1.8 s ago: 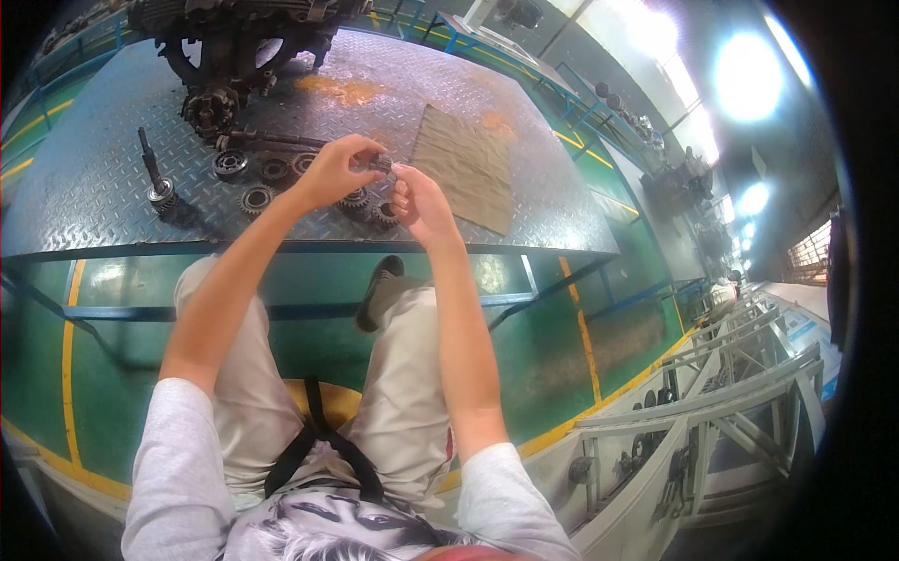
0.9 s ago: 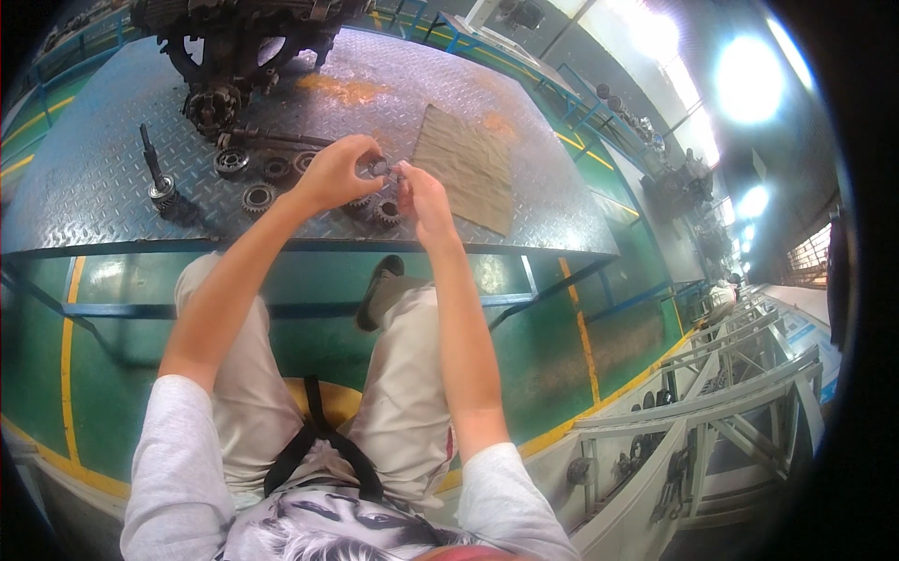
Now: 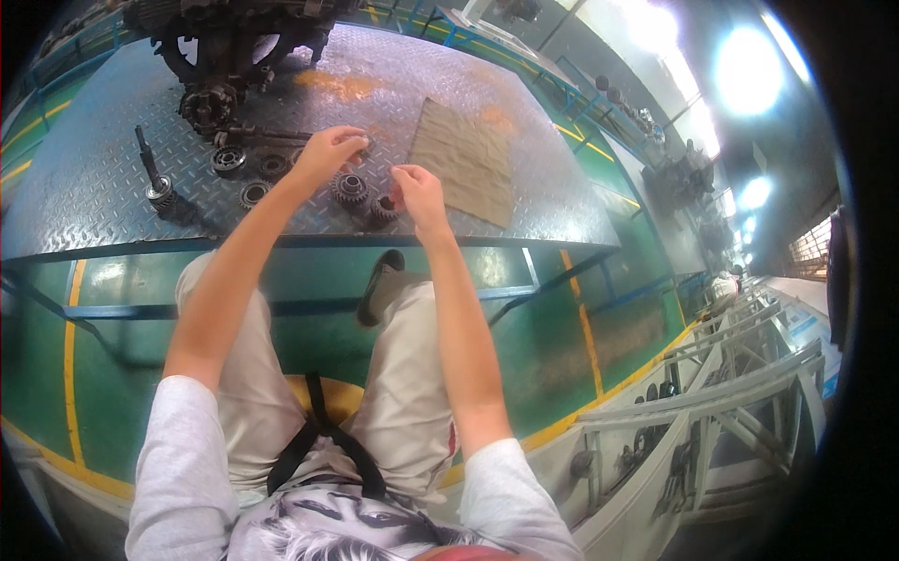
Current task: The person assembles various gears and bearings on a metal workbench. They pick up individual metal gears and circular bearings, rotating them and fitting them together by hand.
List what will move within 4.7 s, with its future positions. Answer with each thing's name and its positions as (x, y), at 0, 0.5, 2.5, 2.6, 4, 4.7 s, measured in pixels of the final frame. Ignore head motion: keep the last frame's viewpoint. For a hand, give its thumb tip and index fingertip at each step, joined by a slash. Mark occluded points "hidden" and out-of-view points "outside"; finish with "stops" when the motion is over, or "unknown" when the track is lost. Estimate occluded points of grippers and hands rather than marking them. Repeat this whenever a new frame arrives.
toothed gear with shiny bearing ring: (360, 146) (355, 144) (415, 177) stops
wide dark toothed gear: (350, 189) (350, 189) (363, 171) (363, 172) (353, 176) (354, 181)
left hand: (365, 142)/(366, 135) (349, 128)/(355, 140) (348, 183)/(349, 157) (347, 183)/(349, 157) (348, 186)/(355, 155) (352, 186)/(356, 158)
right hand: (395, 167)/(392, 172) (396, 168)/(392, 172) (384, 169)/(382, 173) (385, 169)/(382, 174) (367, 184)/(374, 170) (372, 208)/(381, 182)

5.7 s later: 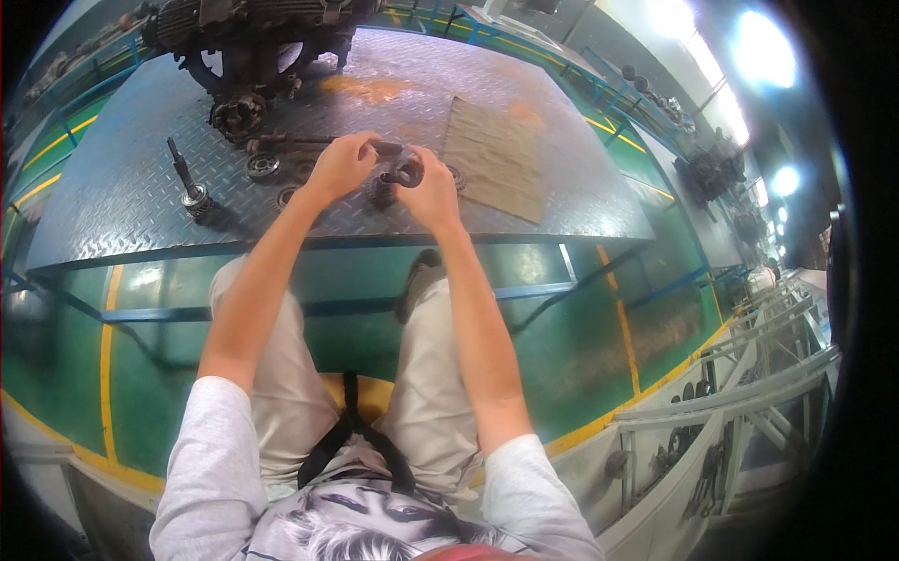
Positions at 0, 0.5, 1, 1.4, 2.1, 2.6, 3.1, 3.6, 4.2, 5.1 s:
small dark cylindrical gear: (407, 173) (387, 174) (385, 176) (394, 163) (428, 195) (431, 209) stops
left hand: (375, 152)/(379, 141) (361, 162)/(364, 149) (360, 165)/(363, 151) (363, 169)/(367, 155) (391, 187)/(395, 161) (410, 165)/(404, 148) (450, 172)/(447, 156) (444, 176)/(439, 165) (440, 182)/(436, 170) (428, 186)/(433, 175)
right hand: (397, 186)/(414, 148) (380, 186)/(391, 152) (376, 190)/(389, 155) (382, 175)/(399, 142) (422, 204)/(433, 173) (454, 185)/(459, 169) (490, 182)/(491, 176) (485, 176)/(485, 171) stops

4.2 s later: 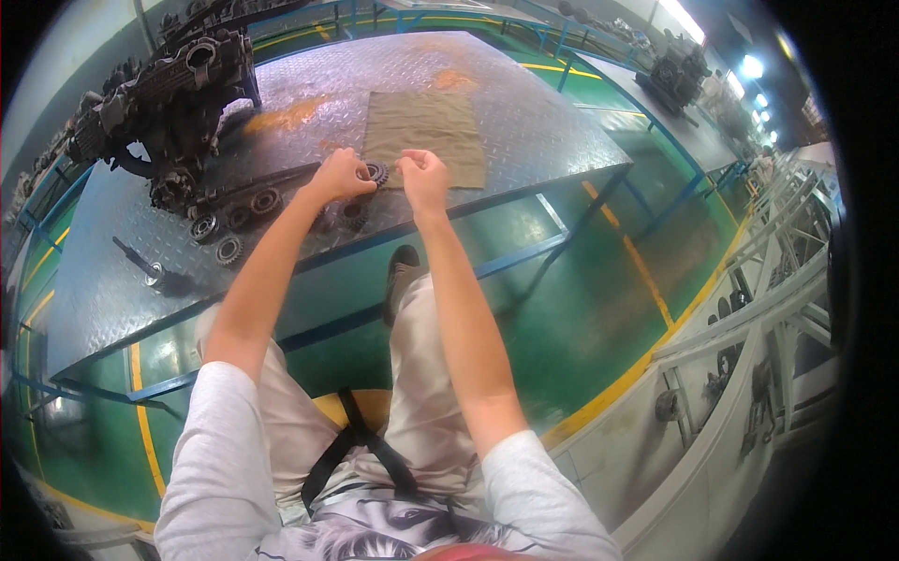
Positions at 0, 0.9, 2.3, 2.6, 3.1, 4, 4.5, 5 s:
toothed gear with shiny bearing ring: (372, 174) (371, 176) (303, 185) (297, 193) (307, 195) (276, 180) (319, 182) (347, 181)
left hand: (369, 184)/(364, 173) (360, 192)/(364, 178) (308, 167)/(293, 182) (308, 181)/(293, 193) (312, 209)/(296, 201) (285, 166)/(273, 184) (335, 167)/(314, 177) (354, 198)/(332, 187)
right hand: (404, 159)/(404, 154) (402, 159)/(404, 152) (372, 160)/(372, 155) (358, 162)/(359, 157) (359, 164)/(360, 160) (358, 164)/(358, 160) (380, 164)/(379, 160) (378, 167)/(377, 163)

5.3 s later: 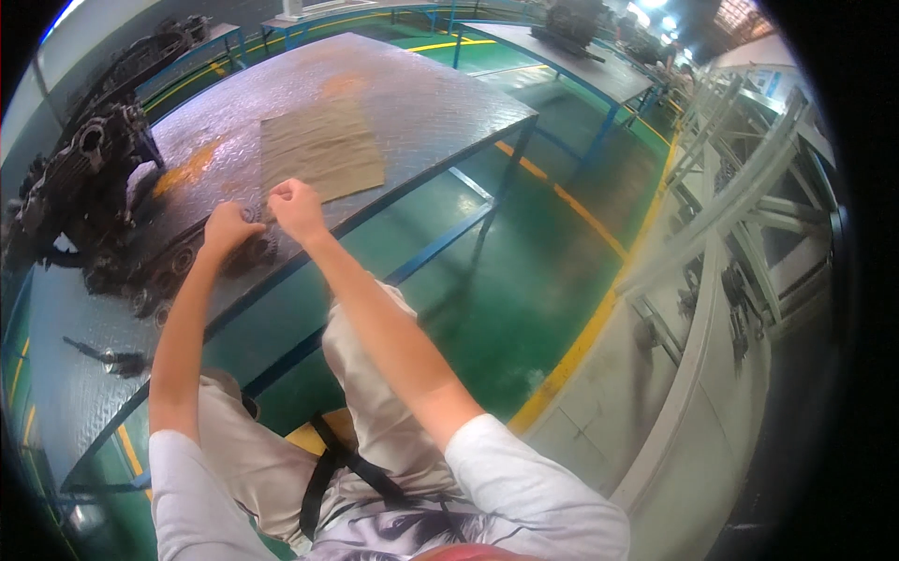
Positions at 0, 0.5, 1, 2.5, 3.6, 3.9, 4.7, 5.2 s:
small dark cylindrical gear: (263, 248) (263, 248) (245, 242) (249, 236) (212, 252) (205, 247) (198, 239) (210, 250)
left hand: (261, 227)/(241, 225) (236, 209)/(230, 212) (175, 233)/(180, 236) (230, 252)/(224, 237) (197, 257)/(198, 249) (200, 256)/(200, 247) (227, 246)/(200, 220) (232, 259)/(211, 239)
right hand: (273, 196)/(273, 194) (263, 198)/(266, 198) (247, 252)/(250, 227) (258, 250)/(260, 207) (221, 260)/(224, 217) (213, 253)/(219, 209) (223, 203)/(229, 223) (248, 179)/(246, 202)

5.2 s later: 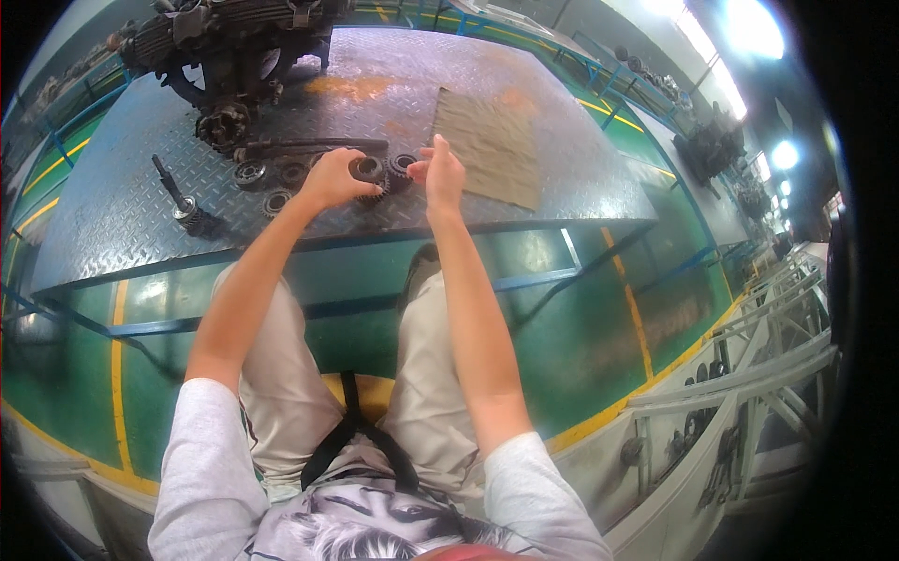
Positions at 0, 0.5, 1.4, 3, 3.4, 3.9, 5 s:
small dark cylindrical gear: (368, 171) (369, 174) (357, 172) (381, 159) (397, 161) (424, 168) (447, 176)
left hand: (376, 191)/(363, 161) (374, 194)/(362, 167) (351, 193)/(352, 158) (363, 181)/(363, 157) (371, 183)/(368, 170) (405, 194)/(407, 180) (396, 195)/(404, 182)
right hand: (441, 135)/(421, 152) (417, 141)/(410, 155) (353, 184)/(375, 168) (370, 165)/(397, 146) (381, 168)/(410, 155) (410, 166)/(434, 164) (432, 178)/(455, 175)

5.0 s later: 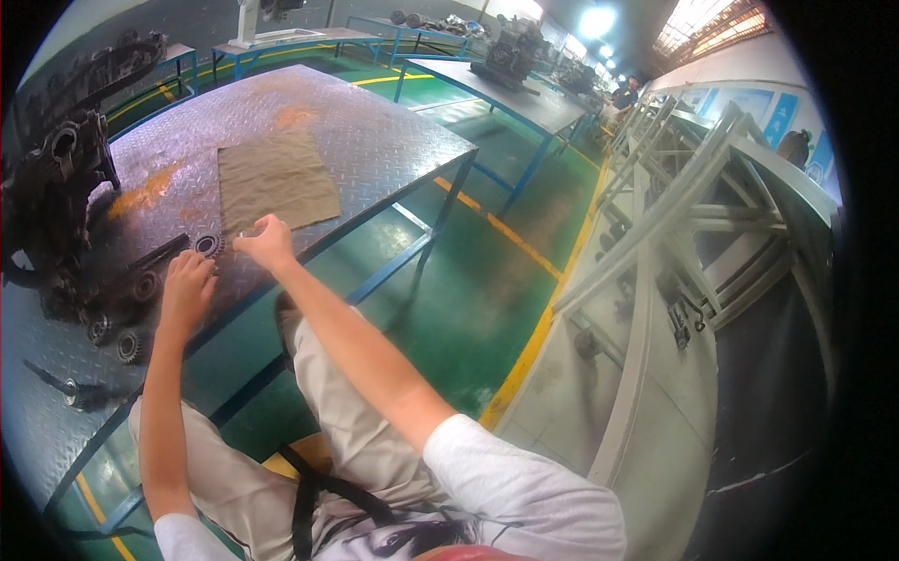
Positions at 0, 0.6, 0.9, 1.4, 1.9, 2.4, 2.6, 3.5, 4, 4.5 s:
small dark cylindrical gear: (250, 233) (241, 254) (226, 261) (215, 260) (213, 258) (216, 257) (211, 254) (200, 257) (192, 263) (186, 267)
left hand: (212, 279)/(212, 264) (211, 278)/(206, 262) (201, 260)/(193, 247) (206, 262)/(199, 250) (202, 259)/(201, 247) (205, 256)/(207, 248) (204, 254)/(209, 248) (195, 263)/(189, 254) (186, 263)/(184, 267) (177, 254)/(180, 261)
right hand: (237, 243)/(258, 226) (240, 271)/(249, 243) (227, 279)/(233, 250) (215, 284)/(218, 253) (213, 282)/(217, 247) (211, 274)/(217, 245) (211, 260)/(224, 244) (202, 234)/(208, 256) (197, 243)/(200, 259) (189, 251)/(187, 259)

